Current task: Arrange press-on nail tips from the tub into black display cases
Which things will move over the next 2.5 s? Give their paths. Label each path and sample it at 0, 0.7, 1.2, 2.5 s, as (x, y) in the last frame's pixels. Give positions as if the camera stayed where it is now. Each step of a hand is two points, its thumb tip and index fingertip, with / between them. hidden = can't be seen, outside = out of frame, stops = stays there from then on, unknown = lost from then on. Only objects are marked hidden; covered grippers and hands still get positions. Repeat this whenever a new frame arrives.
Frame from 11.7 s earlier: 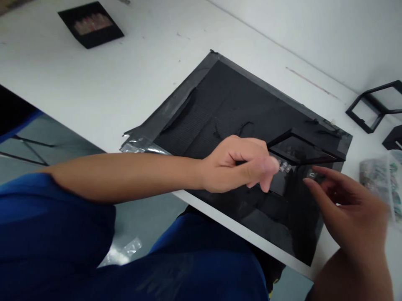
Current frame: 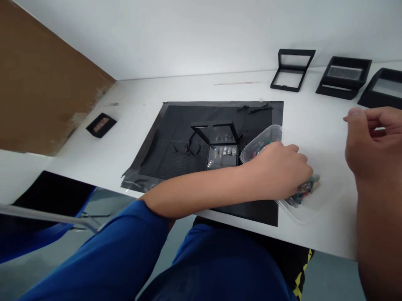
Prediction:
left hand: (295, 180)/(290, 179) (308, 182)/(307, 188) (316, 187)/(313, 184) (305, 187)/(302, 187)
right hand: (353, 114)/(345, 123) (352, 115)/(345, 114) (347, 116)/(339, 119) (336, 121)/(331, 124)

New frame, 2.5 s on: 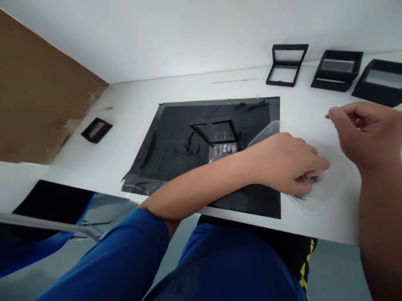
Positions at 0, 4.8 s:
left hand: (305, 178)/(302, 179) (198, 172)/(211, 163)
right hand: (331, 113)/(327, 117) (227, 181)/(222, 163)

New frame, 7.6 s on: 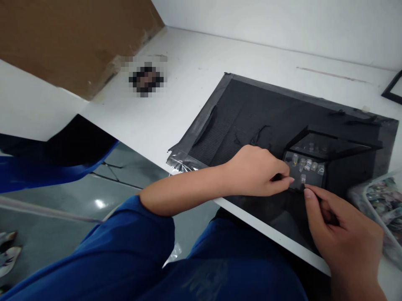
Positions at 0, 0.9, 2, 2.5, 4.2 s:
left hand: (291, 179)/(277, 182) (279, 173)/(281, 177) (317, 202)/(305, 203) (322, 173)/(291, 178) (348, 214)/(336, 206)
right hand: (308, 196)/(308, 186) (309, 198)/(308, 192) (308, 203)/(317, 189) (303, 194)/(306, 179) outside

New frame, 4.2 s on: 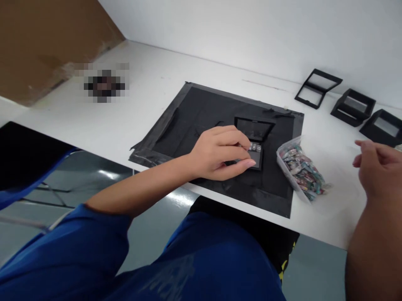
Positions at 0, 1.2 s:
left hand: (254, 164)/(250, 162) (340, 185)/(326, 190)
right hand: (362, 144)/(351, 143) (338, 140)/(320, 146)

